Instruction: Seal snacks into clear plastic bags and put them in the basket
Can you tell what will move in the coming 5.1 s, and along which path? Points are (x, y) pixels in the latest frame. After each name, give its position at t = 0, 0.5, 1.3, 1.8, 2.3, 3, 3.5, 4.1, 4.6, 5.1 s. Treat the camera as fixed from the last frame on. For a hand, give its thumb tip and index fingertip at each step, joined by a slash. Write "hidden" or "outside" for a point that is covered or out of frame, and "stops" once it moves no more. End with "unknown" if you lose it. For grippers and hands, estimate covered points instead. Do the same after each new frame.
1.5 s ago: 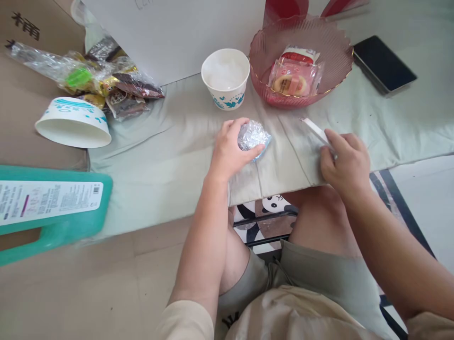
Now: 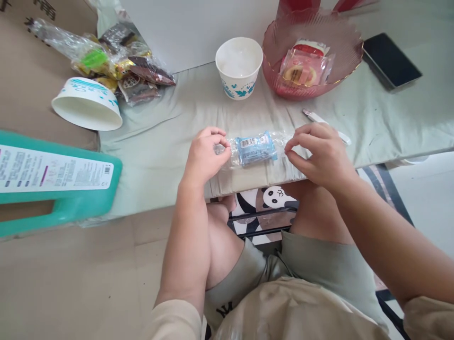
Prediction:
blue snack packet: (256, 148) (259, 152) (251, 155) (254, 154) (260, 154) (301, 19) (301, 19) (288, 22) (273, 49) (273, 49)
clear plastic wrap sheet: (257, 150) (263, 161) (255, 176) (253, 176) (251, 169) (262, 174) (259, 182) (262, 178) (262, 178) (253, 171)
left hand: (226, 149)/(229, 151) (245, 169)/(246, 157) (241, 166)/(245, 144) (243, 169)/(240, 148) (212, 136)/(220, 137) (222, 137)/(228, 139) (221, 137)/(226, 139) (227, 137)/(234, 139) (227, 137)/(233, 139) (220, 136)/(224, 134)
right hand: (288, 149)/(282, 152) (293, 173)/(283, 166) (260, 166)/(242, 148) (261, 161)/(255, 148) (265, 163)/(258, 151) (297, 120)/(299, 86) (302, 132)/(298, 121) (295, 28)/(288, 10) (292, 43)/(280, 29) (280, 152)/(277, 152)

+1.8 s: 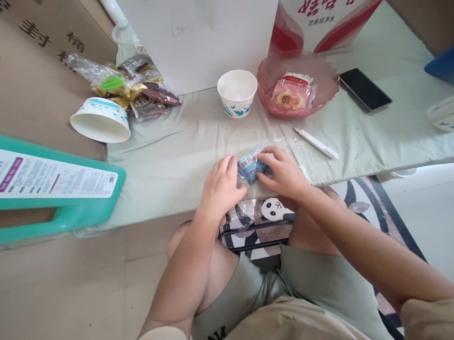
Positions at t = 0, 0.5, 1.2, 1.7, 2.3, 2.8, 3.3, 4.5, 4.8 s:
blue snack packet: (252, 166) (258, 166) (287, 62) (287, 62) (279, 61) (267, 81) stops
clear plastic wrap sheet: (252, 187) (250, 180) (261, 185) (257, 192) (260, 188) (260, 189) (252, 182) (247, 163) (249, 165)
left hand: (242, 180)/(240, 161) (215, 150)/(222, 150) (223, 151)/(229, 153) (222, 151)/(227, 152) (228, 151)/(234, 153) (228, 151)/(233, 152) (221, 149)/(225, 148) (216, 150)/(209, 142) (207, 139)/(196, 146)
right hand: (259, 173)/(253, 161) (262, 174)/(255, 163) (290, 137)/(289, 110) (294, 147)/(291, 138) (285, 64)/(279, 51) (282, 76)/(272, 66) (276, 164)/(274, 164) (292, 146)/(293, 149) (286, 153)/(289, 145)

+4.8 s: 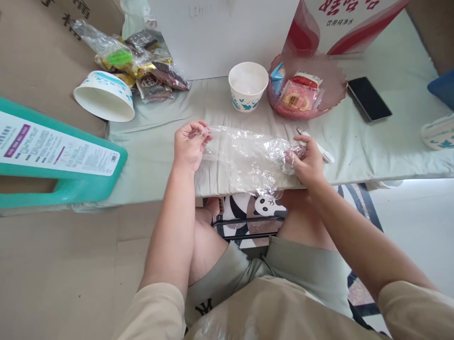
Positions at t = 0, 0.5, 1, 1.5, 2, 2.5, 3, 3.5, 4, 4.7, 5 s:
clear plastic wrap sheet: (250, 159) (244, 144) (257, 146) (270, 151) (263, 149) (262, 154) (266, 157) (259, 154) (255, 163) (259, 179) (262, 183)
left hand: (212, 128)/(201, 134) (209, 135)/(204, 137) (204, 136)/(202, 129) (228, 158)/(230, 139) (225, 153)/(219, 134) (224, 153)/(217, 139) (227, 154)/(221, 150) (217, 143)/(217, 147) (215, 156)/(224, 135) (240, 149)/(239, 136) (245, 161)/(251, 152)
right hand: (286, 152)/(290, 144) (284, 152)/(295, 154) (301, 154)/(311, 143) (322, 170)/(327, 152) (301, 171)/(299, 172) (300, 152)/(301, 153) (322, 158)/(321, 161) (300, 157)/(309, 149) (261, 154)/(258, 133) (255, 169)/(261, 163) (259, 177)/(265, 172)

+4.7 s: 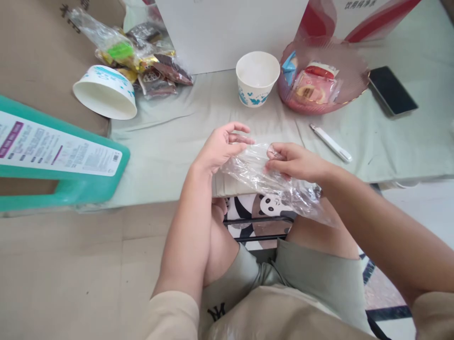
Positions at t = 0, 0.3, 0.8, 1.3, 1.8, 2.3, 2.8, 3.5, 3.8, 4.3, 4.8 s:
clear plastic wrap sheet: (270, 179) (272, 184) (268, 179) (281, 139) (284, 147) (266, 163) (271, 150) (277, 167) (272, 164) (265, 156) (283, 40)
left hand: (249, 147)/(248, 133) (255, 160)/(261, 150) (240, 123)/(240, 117) (267, 147)/(267, 146) (268, 157)/(271, 157) (256, 128)/(252, 144) (254, 151)/(248, 138) (259, 149)/(263, 157) (255, 163)/(262, 161) (266, 148)/(266, 140) (243, 111)/(243, 114)
right hand: (265, 169)/(273, 162) (269, 177)/(276, 172) (271, 174)/(278, 166) (285, 143)/(298, 143) (291, 160)/(286, 148) (296, 164)/(295, 172) (284, 155)/(296, 125) (298, 164)/(296, 163) (312, 158)/(311, 153) (265, 151)/(268, 154) (291, 54)/(295, 48)

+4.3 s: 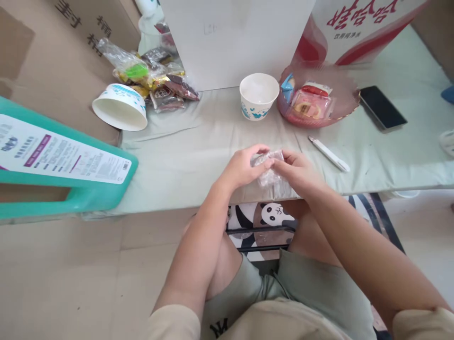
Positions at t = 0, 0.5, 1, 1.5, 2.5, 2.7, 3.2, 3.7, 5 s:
clear plastic wrap sheet: (268, 166) (283, 67) (257, 103) (256, 85) (266, 71) (287, 59) (445, 96) (429, 62) hidden
white paper bowl with blue pattern: (258, 96) (258, 96) (258, 96) (258, 96) (256, 78) (273, 66) (412, 107) (414, 74) hidden
left hand: (269, 159)/(268, 151) (248, 125)/(247, 127) (254, 121)/(253, 129) (259, 119)/(257, 127) (254, 93)/(251, 93) (269, 103)/(269, 96) (394, 118)/(401, 116) (355, 145)/(353, 131) (245, 128)/(244, 139)
right hand: (268, 161)/(271, 164) (290, 78)/(294, 74) (247, 98)/(255, 98) (261, 54)/(256, 64) (316, 134)/(312, 134) (349, 127)/(354, 116) (421, 116)/(426, 100) (447, 61)/(438, 66) (254, 106)/(252, 103)

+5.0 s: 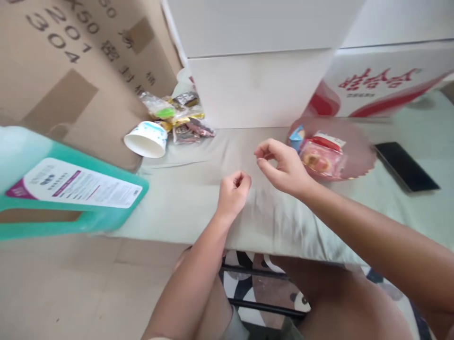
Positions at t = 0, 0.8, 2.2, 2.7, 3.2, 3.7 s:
white paper bowl with blue pattern: (147, 140) (174, 144) (240, 144) stops
plastic-wrapped dark brown snack packet: (201, 128) hidden (256, 171) (292, 183) (293, 195) (290, 192)
left hand: (250, 177)/(248, 188) (189, 168)/(183, 178) (217, 164)/(214, 172) (294, 190)/(289, 178) (289, 196)/(285, 170) (294, 196)/(288, 192)
right hand: (259, 163)/(258, 160) (184, 144)/(180, 134) (237, 180)/(233, 161) (288, 205)/(285, 199) (316, 199)/(308, 198) (300, 214)/(291, 207)

